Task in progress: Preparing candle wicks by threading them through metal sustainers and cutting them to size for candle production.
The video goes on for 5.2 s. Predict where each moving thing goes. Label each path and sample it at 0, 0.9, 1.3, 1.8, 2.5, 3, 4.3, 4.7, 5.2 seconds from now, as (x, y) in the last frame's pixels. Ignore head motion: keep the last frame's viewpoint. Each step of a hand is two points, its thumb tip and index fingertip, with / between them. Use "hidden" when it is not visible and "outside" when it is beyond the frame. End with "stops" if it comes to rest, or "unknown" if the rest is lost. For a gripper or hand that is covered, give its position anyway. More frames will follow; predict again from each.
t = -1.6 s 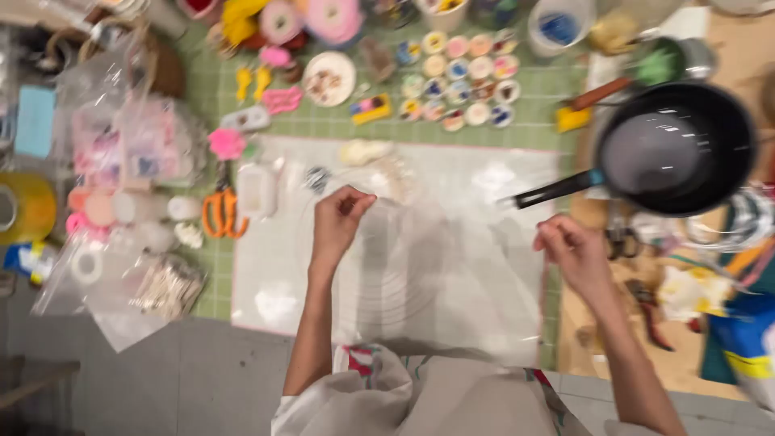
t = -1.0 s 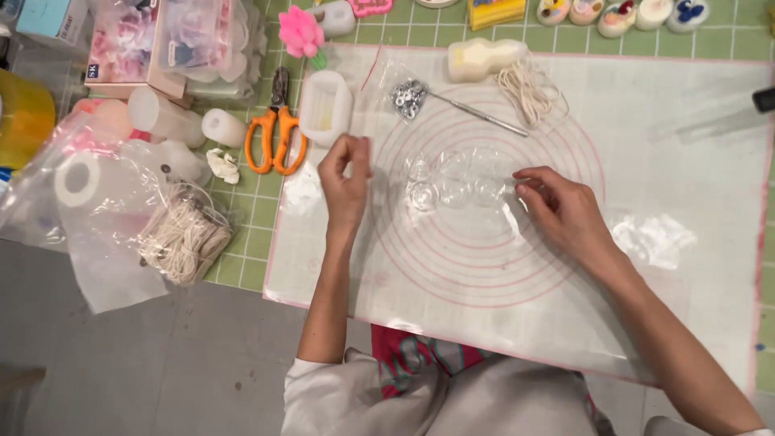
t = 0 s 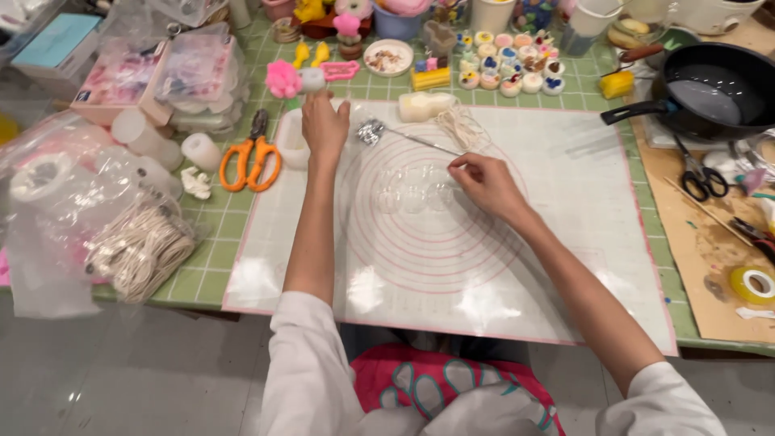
small zip bag of metal sustainers: (367, 128) (469, 198) (468, 213) (463, 215) (462, 216) (458, 199) (459, 176) (459, 158) (466, 174)
left hand: (344, 109)/(334, 99) (467, 189)/(469, 192) (470, 196)/(469, 201) (459, 182)/(464, 192) (461, 189)/(461, 198) (464, 185)/(446, 199) (450, 190)/(459, 180) (438, 176)/(435, 150) (447, 187)/(449, 165)
right hand: (456, 172)/(454, 169) (474, 173)/(475, 187) (473, 183)/(474, 189) (475, 184)/(472, 188) (459, 203)/(470, 192) (460, 190)/(456, 188) (469, 182)/(475, 185) (508, 155)/(507, 136) (490, 170)/(478, 159)

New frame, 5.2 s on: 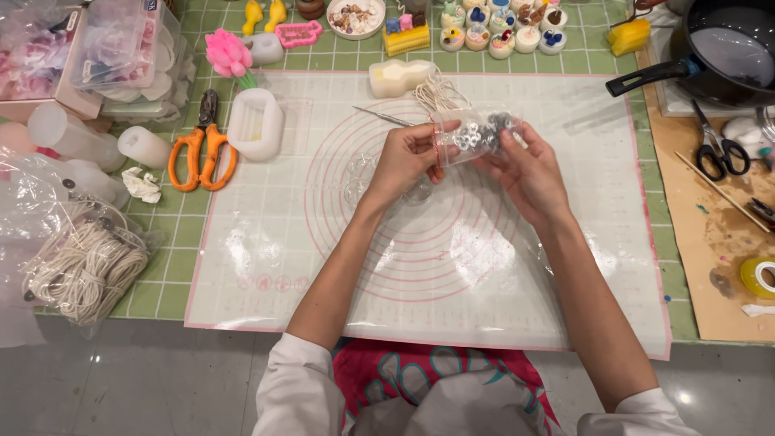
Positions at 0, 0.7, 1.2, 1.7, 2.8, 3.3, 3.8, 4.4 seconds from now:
small zip bag of metal sustainers: (478, 136) (485, 153) (485, 156) (491, 154) (517, 139) (518, 136) (514, 139) (512, 140)
left hand: (456, 150)/(460, 123) (459, 168)/(469, 141) (465, 175)/(470, 154) (461, 164)/(467, 162) (457, 183)/(458, 179) (455, 181)/(454, 179) (449, 176)/(459, 174) (437, 150)/(449, 149)
right hand: (509, 132)/(495, 118) (485, 153)/(479, 136) (480, 162)/(476, 141) (496, 155)/(488, 138) (521, 145)/(514, 137) stops

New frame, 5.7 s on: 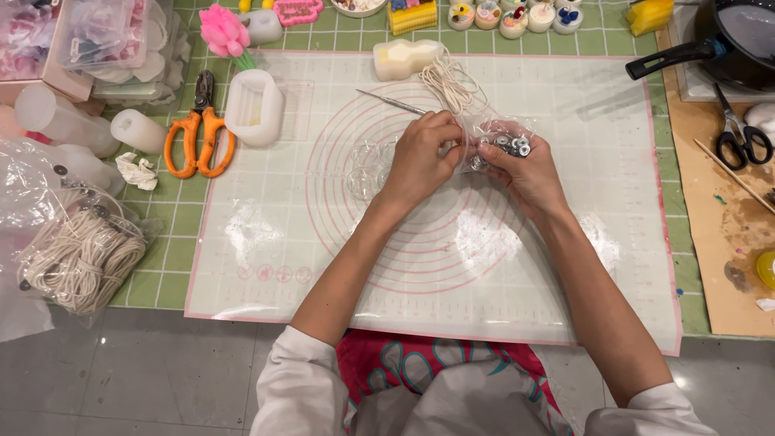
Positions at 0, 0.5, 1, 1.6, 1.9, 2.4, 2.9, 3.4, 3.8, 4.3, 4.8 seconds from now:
small zip bag of metal sustainers: (498, 142) (512, 128) (512, 128) (479, 180) (475, 177) (480, 179) (483, 168) (289, 71) stops
black saucepan: (742, 44) (742, 44) (742, 44) (742, 44) (742, 44) (742, 44) (742, 44) (742, 44) outside outside outside
left hand: (465, 150)/(464, 144) (457, 126)/(455, 123) (471, 124)/(473, 116) (492, 148)/(491, 154) (492, 146)/(488, 159) (495, 152)/(485, 164) (481, 136)/(477, 159) (297, 80)/(300, 68) (322, 90)/(301, 85) (319, 96)/(291, 95) (323, 100)/(299, 94)
right hand: (484, 145)/(485, 129) (509, 131)/(508, 115) (526, 115)/(511, 105) (502, 129)/(501, 140) (506, 125)/(507, 149) (503, 133)/(509, 155) (516, 122)/(517, 144) (559, 94)/(532, 91) (675, 23)/(642, 35) (774, 102)/(764, 138) (741, 136)/(757, 124)

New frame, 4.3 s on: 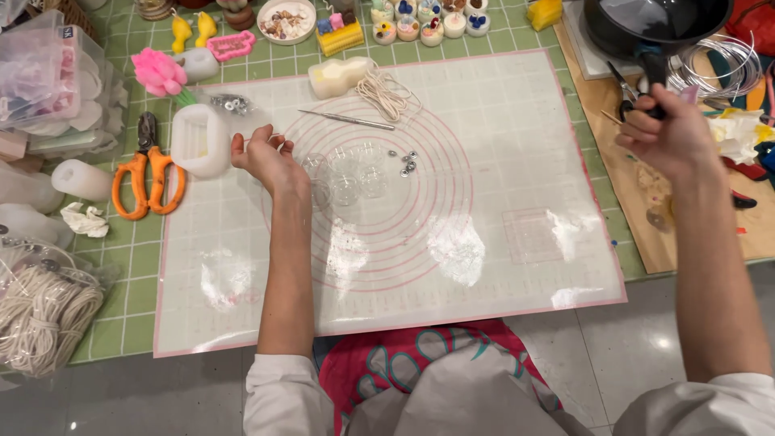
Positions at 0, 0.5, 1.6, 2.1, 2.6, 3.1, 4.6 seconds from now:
black scissors: (627, 97) (638, 104) (640, 121) stops
left hand: (266, 130)/(238, 133) (270, 133)/(246, 131) (273, 134)/(252, 128) (270, 127)/(250, 121) (313, 109)/(301, 101) (366, 126)/(364, 126) (406, 121)/(409, 119)
right hand: (657, 82)/(657, 113) (641, 115)/(651, 102) (716, 86)/(723, 64) (730, 97)/(738, 93) unknown

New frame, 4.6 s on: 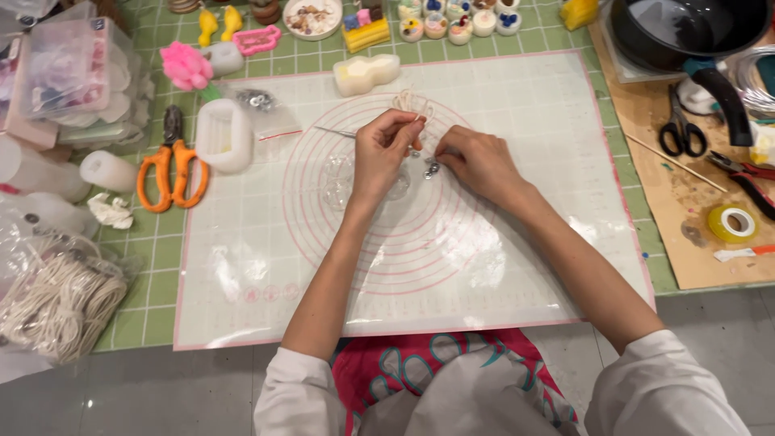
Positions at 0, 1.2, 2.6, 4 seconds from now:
single white wick: (418, 119) (428, 146) (437, 148) (432, 139)
single metal sustainer: (436, 157) (454, 139) (453, 150) hidden
left hand: (421, 125)/(424, 122) (446, 144)/(444, 139) (446, 148)/(448, 144) (439, 141)/(436, 135)
right hand: (443, 159)/(441, 154) (461, 141)/(457, 137) (457, 154)/(457, 146) (452, 156)/(462, 131)

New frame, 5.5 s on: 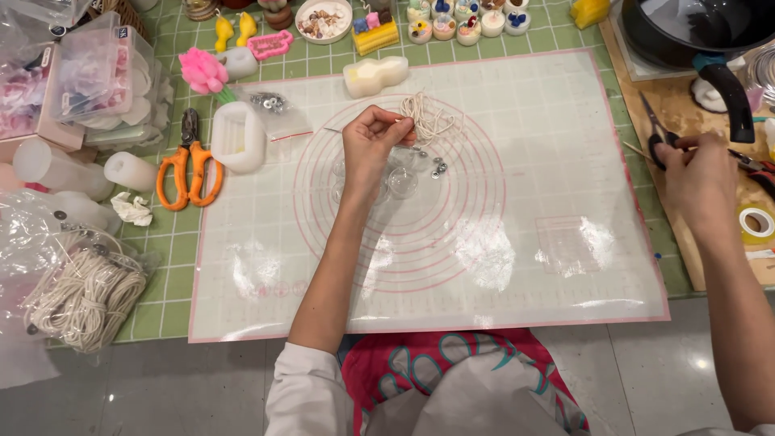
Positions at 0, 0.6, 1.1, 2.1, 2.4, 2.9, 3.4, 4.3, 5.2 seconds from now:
black scissors: (661, 136) (457, 166) (458, 154) hidden hidden hidden hidden (739, 173) (739, 173)
orange-handled shears: (190, 166) (190, 166) (190, 166) (190, 166) (190, 166) (202, 159) (178, 151) (493, 186) (563, 189)
single white wick: (403, 120) (420, 121) (433, 126) (417, 121) (422, 122) (438, 124) (430, 126) (433, 141) (438, 139)
left hand: (406, 120)/(401, 122) (409, 115)/(402, 120) (425, 128)/(427, 123) (421, 120)/(418, 116) (425, 122)/(420, 118) (440, 123)/(439, 119) (439, 126)/(435, 122) (434, 142)/(432, 138) (441, 142)/(440, 139)
right hand: (660, 150)/(679, 153) (474, 140)/(441, 200) (467, 135)/(452, 187) (628, 170)/(636, 172) (266, 208)/(256, 193) (173, 189)/(184, 147) (180, 172)/(175, 151) (504, 145)/(473, 198) (538, 198)/(552, 178)

